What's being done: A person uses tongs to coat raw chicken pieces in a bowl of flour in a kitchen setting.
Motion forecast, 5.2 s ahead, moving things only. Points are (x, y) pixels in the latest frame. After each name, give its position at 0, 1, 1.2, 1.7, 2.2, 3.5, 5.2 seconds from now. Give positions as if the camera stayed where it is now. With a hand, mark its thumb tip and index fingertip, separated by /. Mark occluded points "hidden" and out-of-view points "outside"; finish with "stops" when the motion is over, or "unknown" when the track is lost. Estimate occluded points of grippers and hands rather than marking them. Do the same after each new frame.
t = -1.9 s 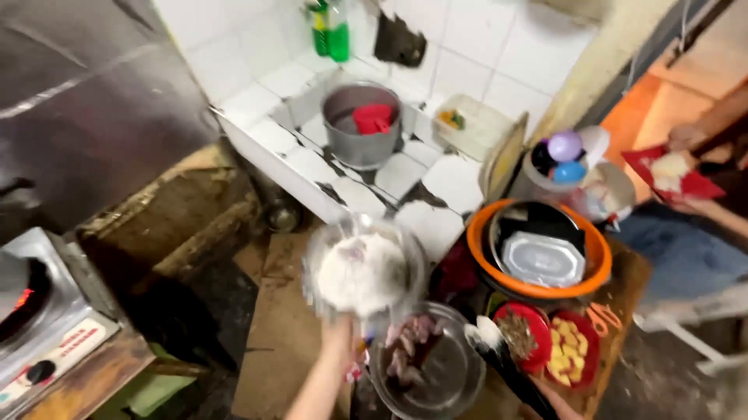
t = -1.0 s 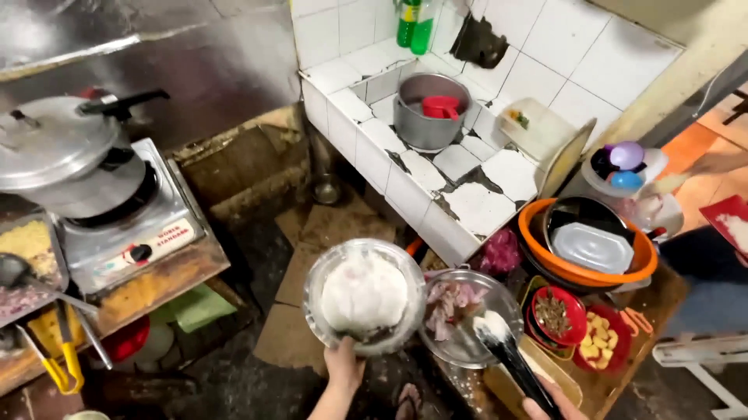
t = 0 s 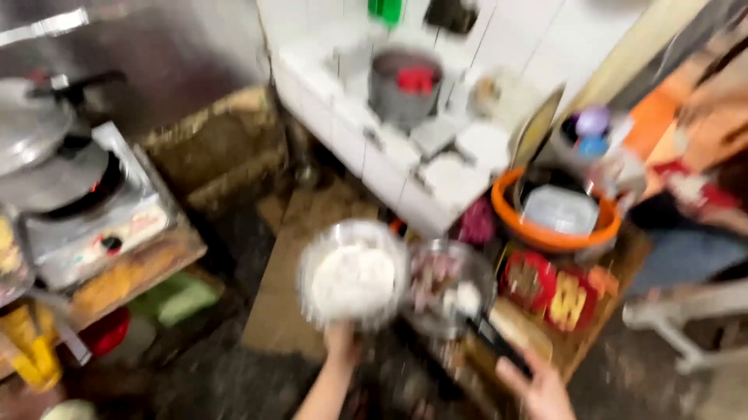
metal bowl of flour: (353, 276) (357, 268) (361, 285) (380, 302) (398, 329) (387, 323) hidden
black tongs: (491, 334) (500, 342) (497, 341) (463, 321) (434, 304) (440, 319) hidden
left hand: (350, 307)/(340, 295) (347, 311)/(340, 296) (342, 321)/(332, 315) (349, 337)/(344, 315) (358, 367)/(356, 340) (355, 363)/(345, 335) unknown
right hand: (503, 357)/(509, 334) (508, 372)/(514, 347) (505, 375)/(514, 354) (474, 346)/(481, 319) (443, 318)/(442, 306) (448, 335)/(449, 318) unknown

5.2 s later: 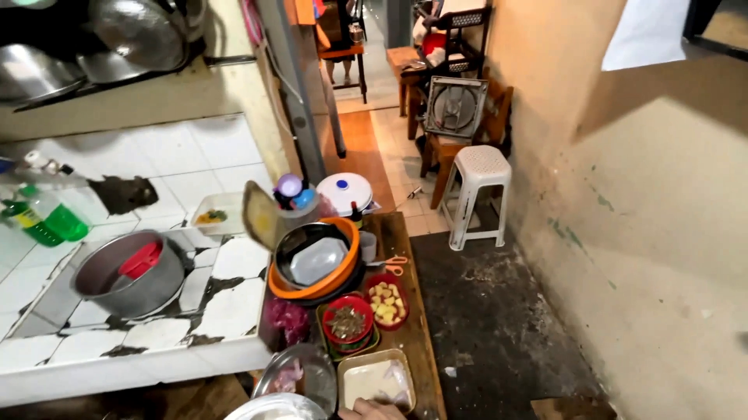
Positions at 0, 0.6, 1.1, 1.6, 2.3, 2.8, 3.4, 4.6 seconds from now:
black tongs: hidden hidden hidden (406, 389) (396, 350) (396, 391) (410, 367) (353, 377)

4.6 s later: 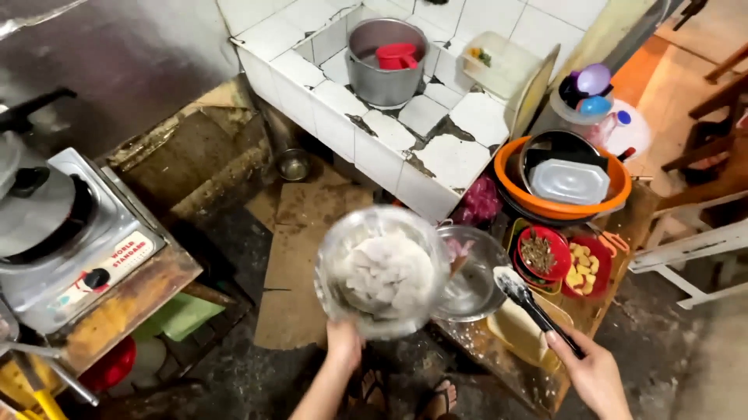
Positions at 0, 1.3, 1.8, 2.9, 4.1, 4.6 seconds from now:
metal bowl of flour: (381, 272) (382, 252) (411, 230) (392, 282) (402, 297) (410, 277)
black tongs: (535, 312) (537, 309) (568, 314) (544, 344) (554, 348) (563, 332)
raw chicken piece: hidden hidden (541, 333) (535, 326) (525, 324) (508, 293)
left hand: (353, 319)/(351, 303) (370, 283)/(364, 272) (394, 269)/(388, 259) (370, 324)/(359, 312) (375, 336)/(371, 320) (381, 313)/(379, 296)
right hand: (550, 334)/(553, 330) (554, 337)/(554, 328) (582, 341)/(584, 339) (558, 364)/(557, 368) (564, 363)/(569, 361) (574, 358)/(573, 333)

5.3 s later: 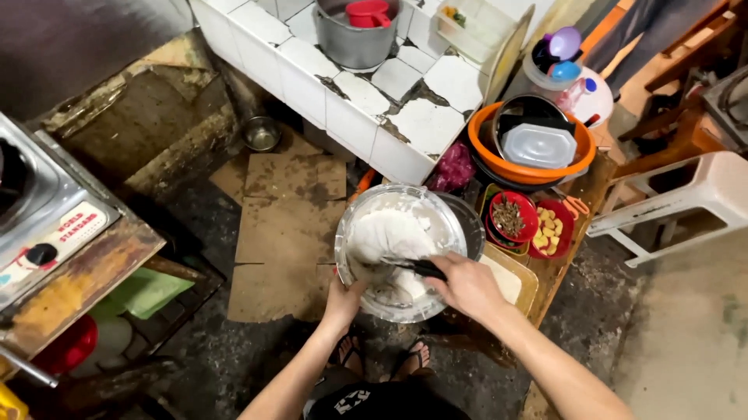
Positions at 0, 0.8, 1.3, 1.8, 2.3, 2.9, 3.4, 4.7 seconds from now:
metal bowl of flour: (400, 252) (373, 242) (397, 253) (395, 261) (392, 249) (392, 248) (379, 248) (388, 256)
black tongs: (417, 266) (449, 282) (423, 297) (427, 257) (417, 288) (422, 263) (422, 267) (382, 278)
left hand: (365, 278)/(356, 259) (338, 274)/(345, 272) (357, 269)/(354, 250) (354, 289)/(354, 268) (358, 279)/(360, 272) (363, 274)/(350, 258) (350, 283)/(342, 264) (356, 287)/(350, 268)
right hand: (424, 283)/(428, 263) (456, 299)/(462, 272) (437, 309)/(438, 282) (431, 265)/(438, 258) (421, 306)/(425, 274) (427, 283)/(441, 251) (427, 282)/(436, 259) (388, 292)/(389, 265)

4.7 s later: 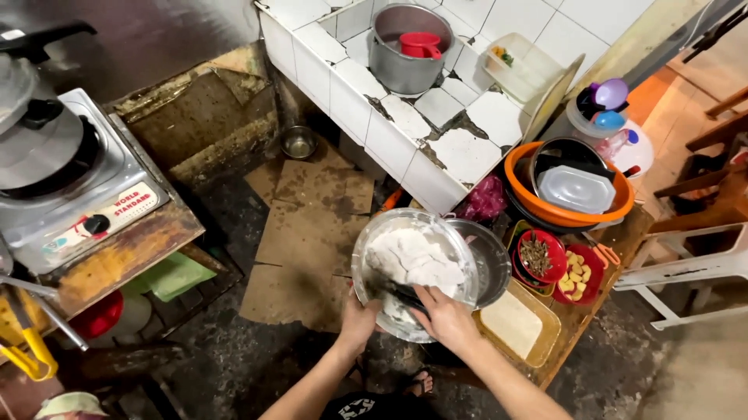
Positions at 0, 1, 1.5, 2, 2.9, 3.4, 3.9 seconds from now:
metal bowl of flour: (414, 274) (398, 270) (410, 277) (390, 263) (397, 267) (395, 277) (398, 279)
black tongs: (406, 295) (416, 305) (400, 282) (423, 312) (430, 304) (414, 301) (415, 304)
left hand: (379, 300)/(374, 281) (366, 301)/(362, 282) (372, 307)/(375, 292) (355, 297)/(352, 274) (364, 303)/(349, 275) (361, 311)/(351, 285) (360, 312)/(357, 288)
right hand: (409, 310)/(414, 283) (421, 320)/(429, 295) (401, 294)/(410, 272) (427, 329)/(433, 298) (432, 322)/(457, 317) (420, 316)/(421, 295) (413, 321)/(424, 287)

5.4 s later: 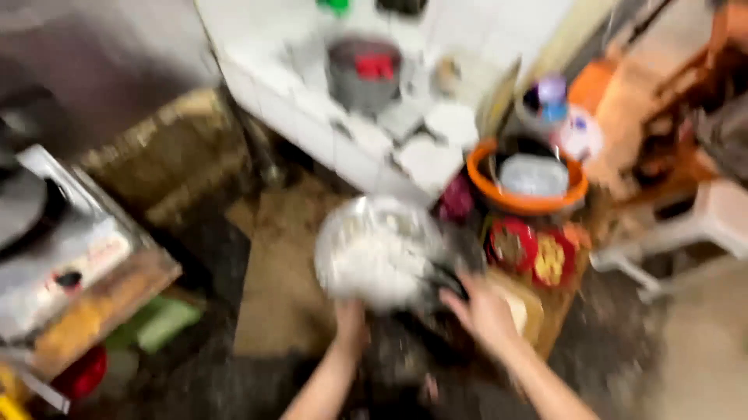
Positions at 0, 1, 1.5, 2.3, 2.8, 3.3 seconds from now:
metal bowl of flour: (381, 253) (385, 265) (398, 254) (426, 142) (413, 159) (385, 195)
black tongs: (442, 282) (476, 277) (478, 269) (492, 246) (502, 248) (509, 231)
left hand: (357, 288)/(348, 273) (354, 298)/(354, 289) (365, 281)/(356, 277) (410, 169)/(391, 178) (410, 187)/(406, 193) (379, 221)/(358, 220)
right hand: (445, 297)/(458, 273) (473, 288)/(487, 261) (480, 288)/(497, 262) (498, 271)/(516, 254) (504, 265)/(517, 258) (519, 255)/(522, 240)

